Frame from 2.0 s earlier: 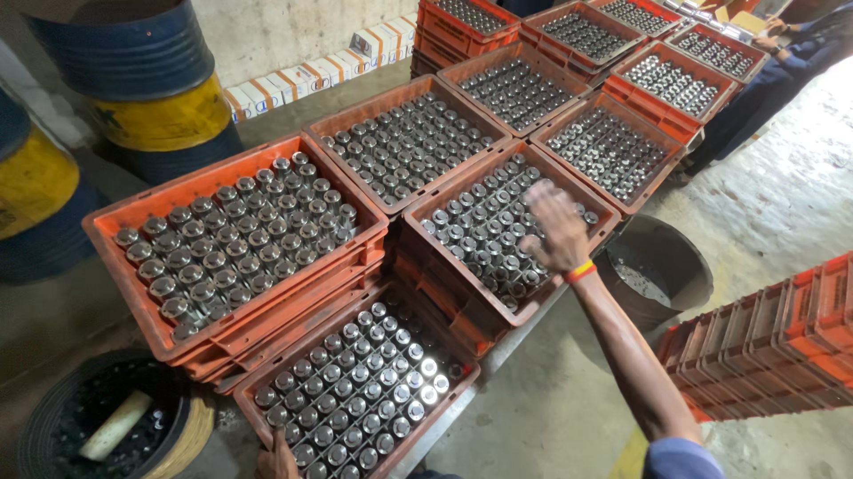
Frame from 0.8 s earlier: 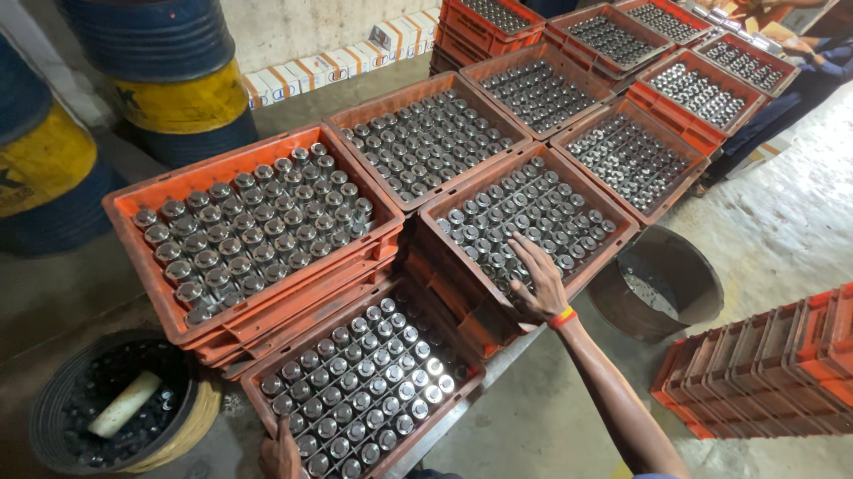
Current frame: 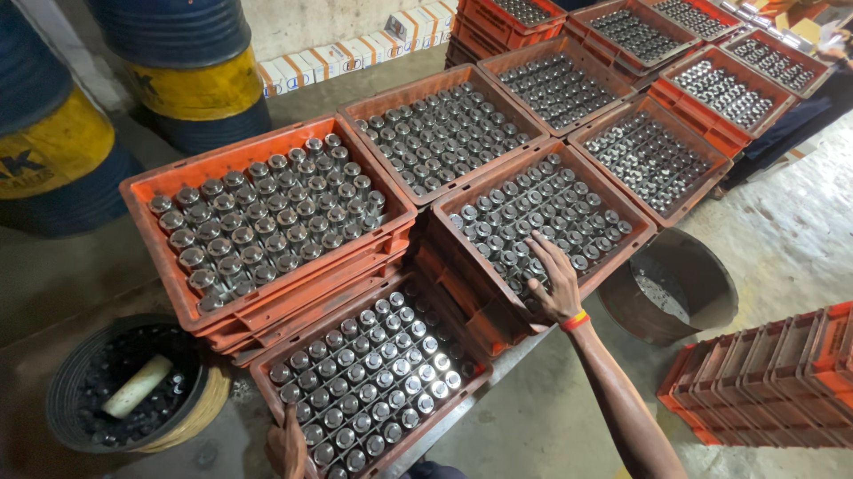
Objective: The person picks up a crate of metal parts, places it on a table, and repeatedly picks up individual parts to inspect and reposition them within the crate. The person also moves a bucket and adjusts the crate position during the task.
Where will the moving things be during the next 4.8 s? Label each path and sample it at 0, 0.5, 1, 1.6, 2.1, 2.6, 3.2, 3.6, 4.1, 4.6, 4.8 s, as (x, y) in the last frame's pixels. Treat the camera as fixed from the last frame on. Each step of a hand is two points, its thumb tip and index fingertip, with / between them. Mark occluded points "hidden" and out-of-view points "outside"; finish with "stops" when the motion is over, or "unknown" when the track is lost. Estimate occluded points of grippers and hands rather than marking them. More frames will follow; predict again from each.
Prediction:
tape-wrapped bucket of black parts: (136, 389) (136, 389) (136, 389) (136, 389) (136, 389) (136, 389) (136, 389) (136, 389) (138, 388) (163, 339) (157, 331)
left hand: (289, 392)/(290, 421) (290, 389)/(288, 415) (291, 391)/(290, 415) (290, 391)/(287, 410) (294, 383)/(295, 396) (314, 422)/(290, 440) (312, 414)/(290, 432) (269, 469)/outside outside outside outside
right hand: (528, 280)/(532, 240) (528, 281)/(532, 241) (531, 278)/(534, 239) (538, 278)/(540, 241) (400, 422)/(387, 389) (357, 449)/(331, 423) (357, 440)/(334, 416) (359, 439)/(336, 415) (176, 378)/(158, 386) (190, 366)/(209, 342) (177, 358)/(204, 342)

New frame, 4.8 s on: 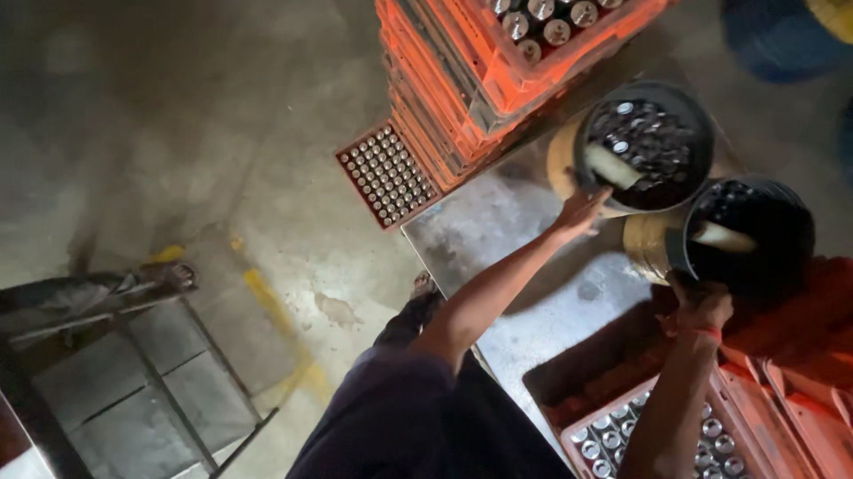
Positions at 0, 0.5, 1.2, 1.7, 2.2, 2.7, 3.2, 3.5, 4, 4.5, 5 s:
red crate of shiny metal cylinders: (389, 176) (389, 176) (389, 176) (389, 176) (388, 172) (393, 183) (367, 250) (361, 255) (335, 297) (325, 341) (491, 312)
tape-wrapped bucket of grey discs: (634, 149) (659, 139) stops
left hand: (624, 174)/(572, 153) (541, 249)/(578, 222) (247, 304)/(256, 304) (281, 269)/(279, 270) (303, 294)/(296, 286) (296, 310)/(290, 304) (320, 240)/(311, 224) (365, 222)/(358, 216) (310, 251)/(302, 256) (238, 293)/(237, 286) (447, 232)/(428, 237)
right hand: (689, 258)/(692, 268) (754, 266)/(730, 249) (369, 269)/(372, 256) (363, 237)/(378, 240) (415, 197)/(417, 200) (406, 223)/(408, 224) (365, 283)/(368, 284) (371, 260)/(375, 260) (358, 315)/(363, 312) (420, 370)/(424, 362) (577, 358)/(596, 371)

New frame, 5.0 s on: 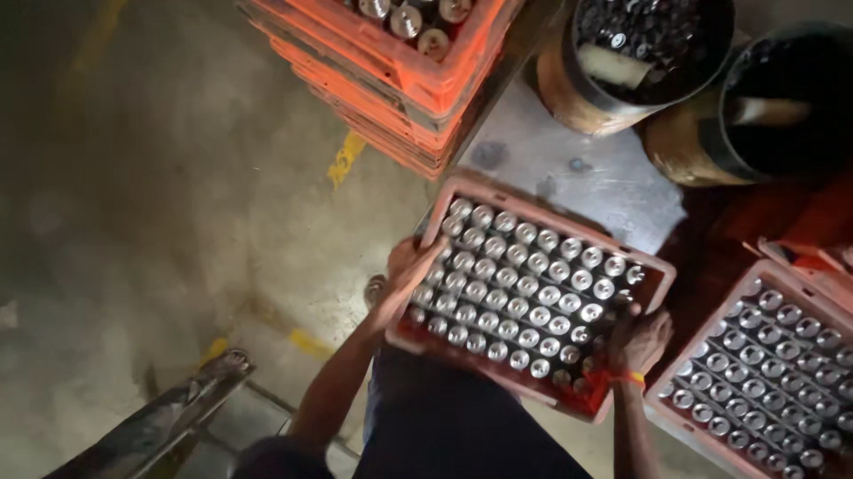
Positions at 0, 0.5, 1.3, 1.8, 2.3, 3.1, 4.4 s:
red crate of shiny metal cylinders: (525, 293) (573, 258) (573, 255) (570, 252) (568, 257) (574, 253) (574, 253)
left hand: (447, 239)/(432, 249) (512, 181)/(489, 195) (510, 170)/(477, 156) (500, 170)/(473, 165) (507, 164)/(479, 150) (497, 159)/(464, 148) (561, 254)/(580, 266)
right hand: (632, 305)/(658, 308) (677, 272)/(735, 257) (708, 114)/(725, 99) (699, 117)/(712, 103) (763, 88)/(761, 115) (753, 93)/(748, 111) (552, 269)/(552, 267)

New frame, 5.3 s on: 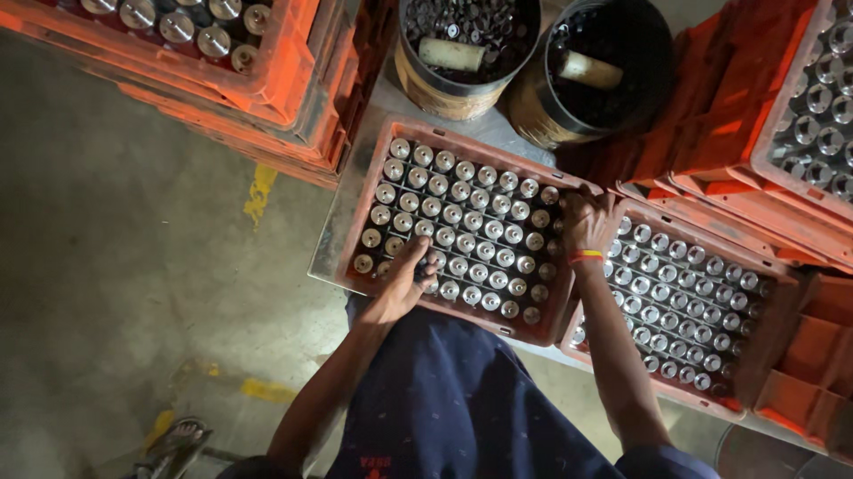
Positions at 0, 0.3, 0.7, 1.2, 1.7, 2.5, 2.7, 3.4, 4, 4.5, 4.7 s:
handful of small black caps: (425, 267) (446, 266) (446, 272) (444, 271) (453, 276) (465, 284) (476, 292) (465, 286) (455, 286) (478, 309) (461, 296)
left hand: (422, 243)/(430, 247) (456, 252)/(467, 239) (450, 248)/(463, 253) (449, 246)/(459, 247) (456, 254)/(469, 257) (475, 273)/(487, 259) (486, 279)/(490, 272) (480, 279)/(491, 272) (465, 269)/(470, 272) (492, 291)/(499, 294) (468, 274)/(479, 283)
right hand: (563, 197)/(566, 192) (527, 242)/(529, 229) (544, 249)/(548, 233) (558, 231)/(565, 213) (541, 261)/(548, 250) (521, 274)/(528, 257) (510, 282)/(508, 273) (513, 291)/(527, 269) (538, 307)/(536, 287) (508, 310)/(510, 300) (537, 321)/(539, 312)

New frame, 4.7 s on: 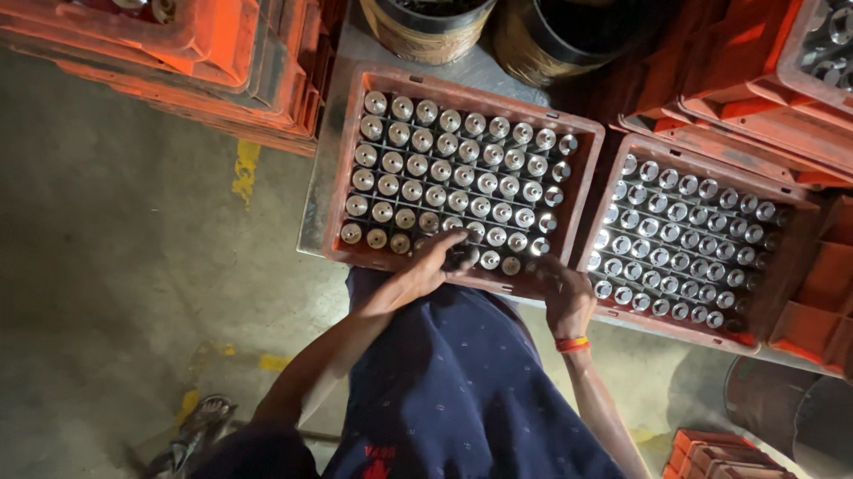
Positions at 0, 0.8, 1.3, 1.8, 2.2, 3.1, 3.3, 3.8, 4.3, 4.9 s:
handful of small black caps: (460, 257) (468, 254) (438, 238) (457, 246) (441, 241) (441, 238) (448, 240) (442, 249) (461, 253) hidden
left hand: (465, 233)/(477, 242) (475, 236)/(483, 233) (438, 210)/(447, 211) (457, 224)/(470, 222) (443, 213)/(451, 218) (444, 221)/(457, 216) (461, 232)/(466, 218) (440, 227)/(451, 227) (474, 246)/(471, 231) (434, 225)/(435, 227)
right hand: (542, 275)/(542, 265) (493, 233)/(496, 224) (543, 136)/(540, 127) (506, 208)/(503, 200) (536, 168)/(532, 154) (527, 194)/(529, 181) (505, 229)/(515, 213) (537, 226)/(529, 214) (492, 258)/(491, 242) (509, 262)/(514, 244)

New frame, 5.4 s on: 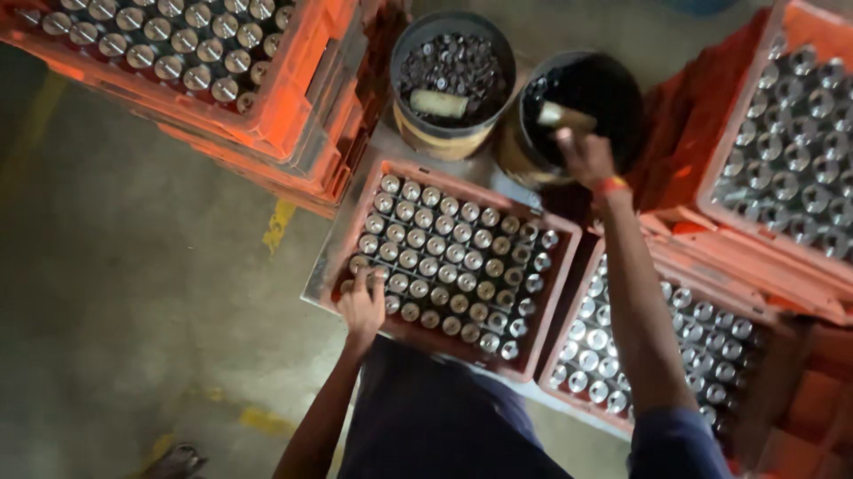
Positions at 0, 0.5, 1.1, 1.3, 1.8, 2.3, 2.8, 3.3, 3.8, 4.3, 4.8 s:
handful of small black caps: hidden hidden (564, 132) (563, 134) (512, 224) (463, 310) (474, 335) (450, 326) (463, 336) (428, 328) (462, 339)
left hand: (380, 269)/(372, 265) (376, 266)/(364, 260) (379, 266)/(368, 262) (381, 266)/(372, 262) (399, 280)/(406, 278) (471, 294)/(488, 304) (476, 300)/(494, 308) (451, 303)/(461, 307) (471, 321)/(485, 312) (430, 305)/(441, 313) (469, 332)/(481, 315)
right hand: (553, 120)/(554, 121) (520, 121)/(532, 115) (532, 112)/(546, 112) (541, 111)/(545, 104) (543, 244)/(522, 265) (435, 319)/(439, 310) (473, 323)/(476, 316) (493, 352)/(491, 339) (498, 345)/(501, 332) (484, 346)/(485, 331) (484, 348)/(492, 324)

